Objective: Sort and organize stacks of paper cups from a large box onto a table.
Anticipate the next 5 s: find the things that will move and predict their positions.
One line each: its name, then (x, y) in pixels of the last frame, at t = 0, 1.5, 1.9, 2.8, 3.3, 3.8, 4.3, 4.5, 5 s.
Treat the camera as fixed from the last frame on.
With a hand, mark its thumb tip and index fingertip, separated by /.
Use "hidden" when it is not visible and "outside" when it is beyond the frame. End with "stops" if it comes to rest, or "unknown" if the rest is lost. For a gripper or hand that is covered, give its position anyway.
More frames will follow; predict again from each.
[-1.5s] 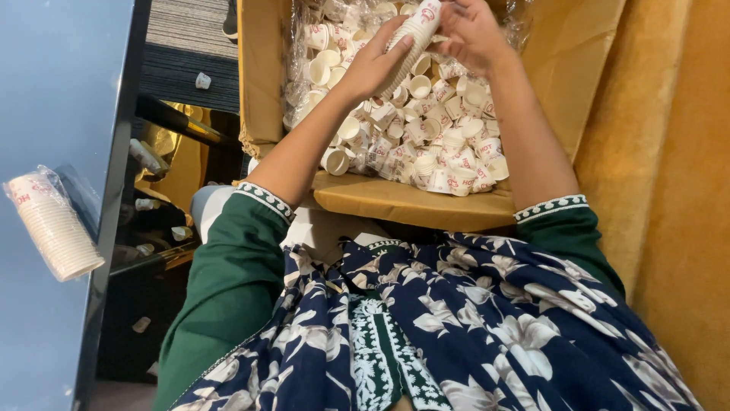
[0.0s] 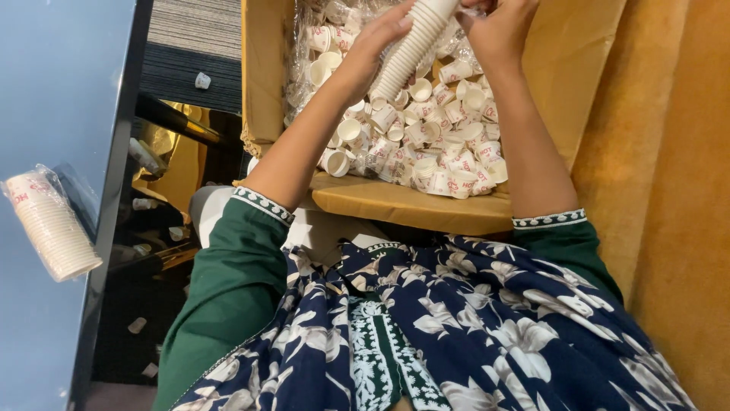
stack of paper cups in clear plastic sleeve: (413, 43) (397, 48) (390, 42) (420, 22) (404, 45) (426, 69) (418, 44) (410, 79) (427, 45)
left hand: (402, 21)/outside (395, 19)/(405, 35) (385, 11)/(396, 31) (400, 23)/(397, 36) (389, 43)/(377, 47) (376, 26)/(378, 3) (411, 47)/(405, 2) (412, 44)/(409, 35) (393, 43)/(410, 25)
right hand: (454, 4)/outside (422, 22)/(426, 17) (414, 39)/(410, 28) (439, 24)/(442, 5) (422, 47)/(427, 37) (436, 35)/(437, 35) (461, 5)/(451, 10) (431, 51)/(424, 10) (431, 78)/(435, 20)

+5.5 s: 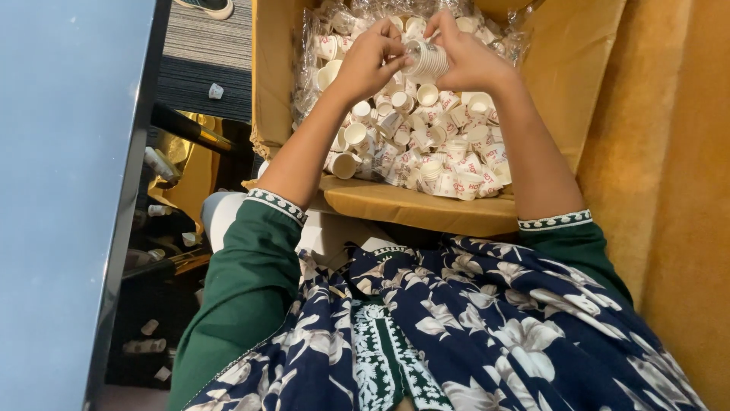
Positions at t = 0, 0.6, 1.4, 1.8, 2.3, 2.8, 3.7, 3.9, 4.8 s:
stack of paper cups in clear plastic sleeve: (427, 62) (407, 68) (359, 13) (177, 76) outside outside stops
left hand: (409, 68)/(405, 59) (390, 67)/(386, 32) (366, 7)/outside outside outside (378, 32)/(353, 21) (339, 71)/(324, 52) (342, 73)/(329, 53) (355, 68)/(351, 51)
right hand: (440, 84)/(430, 33) (422, 77)/(408, 51) (434, 47)/(412, 26) (431, 61)/(414, 44) (423, 81)/(412, 63) (400, 128)/(390, 110) (351, 104)/(348, 72) (367, 121)/(367, 88) (406, 71)/(411, 45)

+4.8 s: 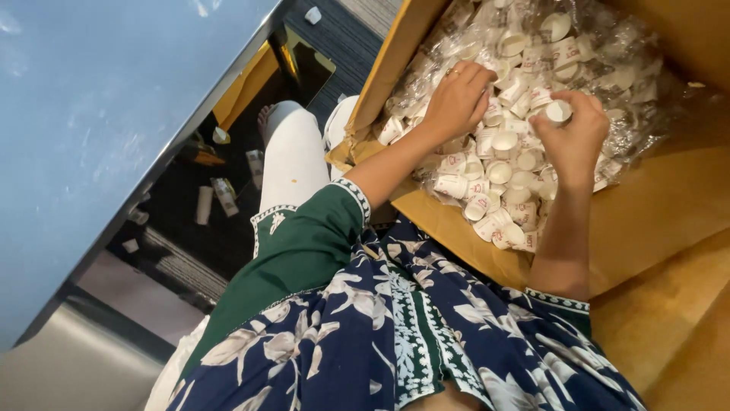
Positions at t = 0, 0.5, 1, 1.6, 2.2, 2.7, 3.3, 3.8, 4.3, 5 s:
stack of white paper cups with red print: (557, 113) (523, 97) (507, 64) (508, 58) (509, 64) (517, 69) (489, 38) (486, 48) (486, 50) (506, 59)
white paper cup with red print: hidden hidden hidden hidden (560, 73) (537, 69) hidden hidden hidden hidden
left hand: (486, 96)/(493, 79) (522, 96)/(525, 78) (525, 68)/(514, 40) (526, 60)/(511, 42) (527, 63)/(522, 59) (527, 75)/(527, 61) (489, 38)/(484, 23) (505, 39)/(489, 38) (493, 38)/(490, 38) (508, 42)/(508, 40)
right hand: (530, 121)/(549, 100) (529, 105)/(544, 75) (508, 102)/(521, 76) (469, 169)/(461, 155) (584, 59)/(582, 64) (554, 63)/(550, 56) (508, 83)/(514, 57) (442, 158)/(444, 146) (431, 160)/(423, 136) (528, 69)/(541, 67)

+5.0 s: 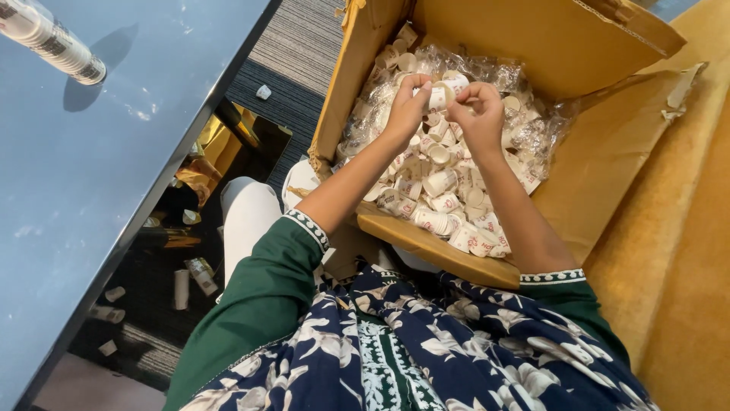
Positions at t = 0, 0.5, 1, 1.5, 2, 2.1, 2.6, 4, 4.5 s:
stack of white paper cups with red print: (431, 97) (414, 88) (431, 100) (445, 104) (447, 99) (442, 92) (439, 86) (444, 93) (433, 87)
left hand: (430, 84)/(431, 82) (424, 79)/(418, 74) (437, 91)/(435, 88) (451, 95)/(455, 92) (458, 103)/(457, 92) (453, 96)/(450, 84) (445, 83)/(440, 76) (444, 85)/(446, 82) (433, 77)/(432, 77)
right hand: (449, 102)/(459, 99) (424, 165)/(430, 133) (448, 126)/(455, 117) (468, 94)/(468, 97) (494, 84)/(498, 70) (479, 97)/(483, 83) (448, 158)/(448, 138) (484, 92)/(482, 93) (421, 183)/(418, 168)

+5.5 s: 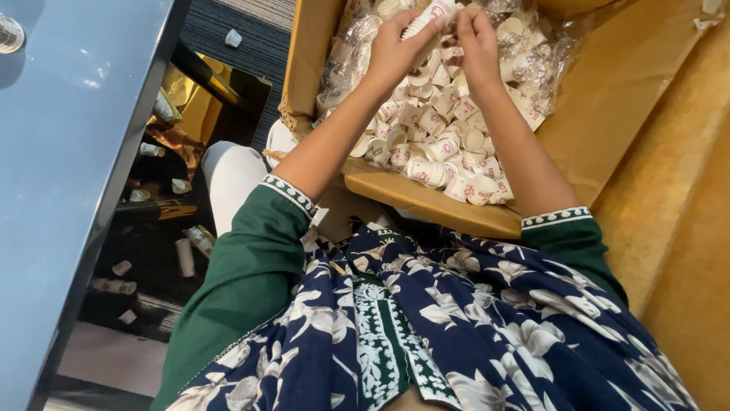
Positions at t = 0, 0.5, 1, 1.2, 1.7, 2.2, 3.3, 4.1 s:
stack of white paper cups with red print: (427, 23) (429, 40) (426, 42) (423, 41) (429, 82) (414, 86) (416, 85) (417, 69)
left hand: (441, 24)/(436, 23) (441, 40)/(433, 36) (439, 44)/(431, 37) (433, 43)/(425, 37) (437, 88)/(433, 78) (425, 89)/(414, 83) (419, 90)/(416, 90) (427, 68)/(419, 61)
right hand: (450, 28)/(449, 26) (453, 48)/(463, 29) (455, 42)/(458, 32) (433, 98)/(435, 82) (457, 88)/(443, 28) (454, 92)/(468, 89) (449, 100)/(454, 62) (421, 162)/(423, 149)

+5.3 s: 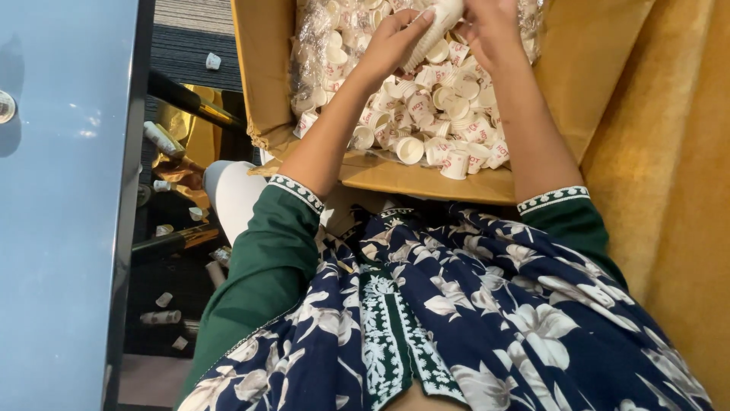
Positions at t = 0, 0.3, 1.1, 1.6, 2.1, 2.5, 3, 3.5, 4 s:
stack of white paper cups with red print: (430, 32) (422, 37) (419, 52) (406, 41) (416, 55) (417, 46) (409, 28) (404, 33) (419, 37)
left hand: (430, 13)/(434, 25) (424, 17)/(426, 20) (425, 32)/(419, 46) (415, 14)/(419, 22) (425, 40)/(422, 51) (423, 37)/(417, 26) (417, 15)/(417, 8) (416, 12)/outside (425, 27)/(425, 10)
right hand: outside outside/(453, 5) outside/(450, 3) (433, 102)/(442, 86) outside outside (475, 106)/(470, 95) (488, 100)/(490, 90) outside

